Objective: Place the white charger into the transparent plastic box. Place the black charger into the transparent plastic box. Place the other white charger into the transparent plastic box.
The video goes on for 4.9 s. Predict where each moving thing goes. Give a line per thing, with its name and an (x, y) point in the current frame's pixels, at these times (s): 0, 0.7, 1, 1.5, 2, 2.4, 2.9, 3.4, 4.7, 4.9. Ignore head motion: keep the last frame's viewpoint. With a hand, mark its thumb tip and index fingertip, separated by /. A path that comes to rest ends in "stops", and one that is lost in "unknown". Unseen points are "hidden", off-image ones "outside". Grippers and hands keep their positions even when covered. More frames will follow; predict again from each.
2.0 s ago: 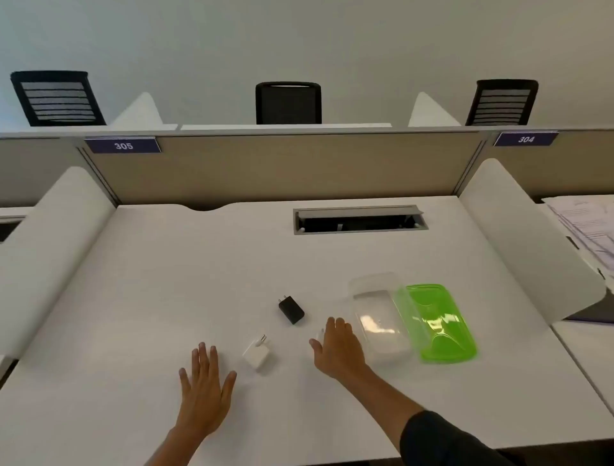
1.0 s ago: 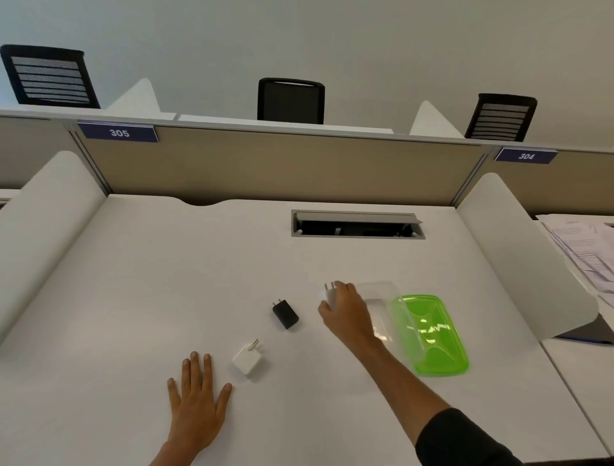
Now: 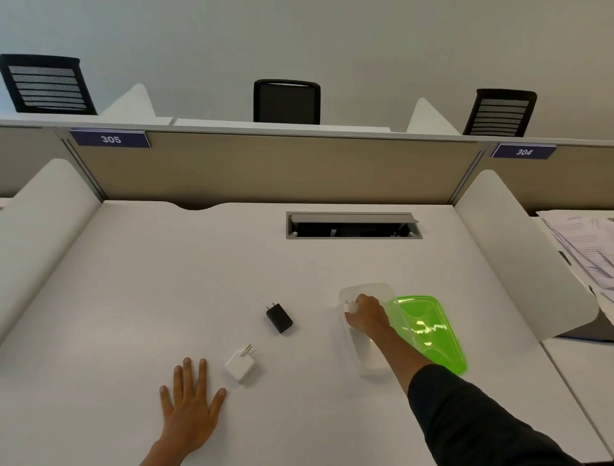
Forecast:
black charger: (279, 318) (279, 318) (278, 317) (275, 312) (328, 284) (374, 319) (375, 334) stops
square white charger: (241, 364) (241, 364) (241, 364) (241, 364) (241, 364) (241, 364) (241, 364) (241, 364) (242, 363) (272, 338)
right hand: (347, 311)/(359, 303) (337, 275)/(339, 279) (281, 315)/(294, 301) (276, 318)/(286, 309) (325, 293)/(336, 287) (378, 329)/(378, 313) (386, 339)/(380, 325) (385, 323)/(376, 307) (258, 371)/(247, 350) (273, 354)/(272, 327)

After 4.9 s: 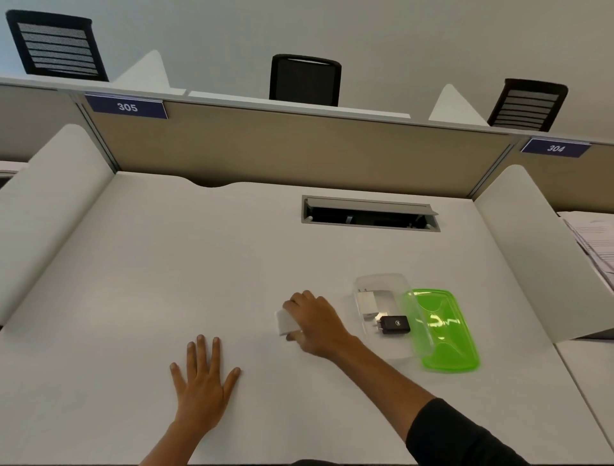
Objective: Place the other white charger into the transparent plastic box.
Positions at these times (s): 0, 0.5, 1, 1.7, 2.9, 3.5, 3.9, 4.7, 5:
slim white charger: (366, 304) (366, 304) (366, 304) (366, 304) (366, 304) (369, 304) (347, 306) (304, 328) (304, 328)
black charger: (394, 325) (394, 325) (394, 325) (394, 325) (394, 325) (402, 323) (381, 312) (327, 306) (326, 307)
square white charger: (288, 322) (386, 309) (383, 338) (380, 342) (381, 342) (379, 342) (371, 339) (344, 329) (343, 330)
transparent plastic box: (390, 318) (390, 318) (390, 318) (390, 318) (390, 318) (391, 318) (369, 311) (323, 316) (322, 317)
left hand: (235, 369)/(210, 341) (235, 370)/(211, 343) (234, 367)/(209, 341) (234, 367)/(210, 340) (342, 308)/(330, 297) (364, 305)/(355, 289) (350, 318)/(333, 288) (305, 339)/(284, 328) (299, 339)/(283, 330)
right hand: (289, 337)/(288, 311) (382, 328)/(388, 303) (386, 353)/(382, 326) (379, 354)/(381, 333) (420, 333)/(428, 321) (429, 347)/(425, 340) (418, 322)/(410, 313) (363, 284)/(353, 281) (363, 283)/(355, 279)

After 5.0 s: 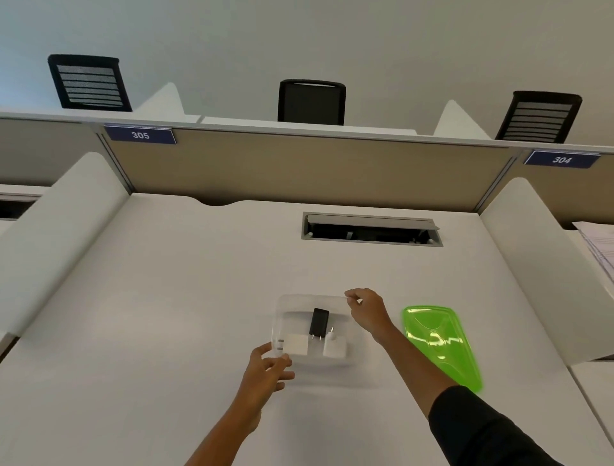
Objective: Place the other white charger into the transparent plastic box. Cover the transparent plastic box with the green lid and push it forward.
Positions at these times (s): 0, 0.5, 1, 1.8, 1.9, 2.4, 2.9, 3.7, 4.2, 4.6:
green plastic lid: (441, 347) (441, 347) (440, 349) (423, 302) (410, 293) (334, 298) (319, 325) stops
left hand: (289, 355)/(275, 345) (273, 343)/(268, 331) (274, 340)/(267, 329) (274, 327)/(264, 311) (281, 320)/(272, 302) (287, 318)/(284, 294) (282, 337)/(280, 328) (282, 330)/(281, 318) (282, 301)/(284, 300) (280, 298)/(279, 301)
right hand: (355, 299)/(348, 295) (404, 348)/(404, 333) (436, 407)/(438, 393) (461, 306)/(459, 299) (459, 289)/(457, 283) (388, 279)/(382, 278) (350, 319)/(352, 308) (347, 318)/(350, 314) (358, 305)/(347, 310) (358, 304)/(354, 299)

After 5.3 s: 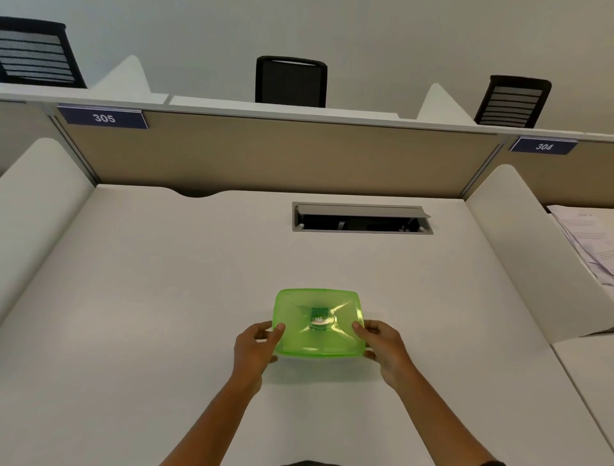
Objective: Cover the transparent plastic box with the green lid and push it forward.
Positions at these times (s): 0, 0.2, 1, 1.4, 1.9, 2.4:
transparent plastic box: (319, 332) (319, 333) (319, 334) (319, 333) (315, 308) (313, 253)
green plastic lid: (319, 322) (319, 322) (318, 322) (318, 323) (315, 297) (313, 245)
left hand: (281, 326)/(273, 324) (286, 341)/(275, 339) (284, 343)/(275, 342) (282, 346)/(274, 344) (282, 320)/(273, 318) (281, 265)/(283, 261)
right hand: (354, 325)/(357, 326) (352, 343)/(362, 345) (352, 345)/(362, 344) (352, 343)/(362, 345) (349, 317)/(359, 317) (343, 266)/(349, 262)

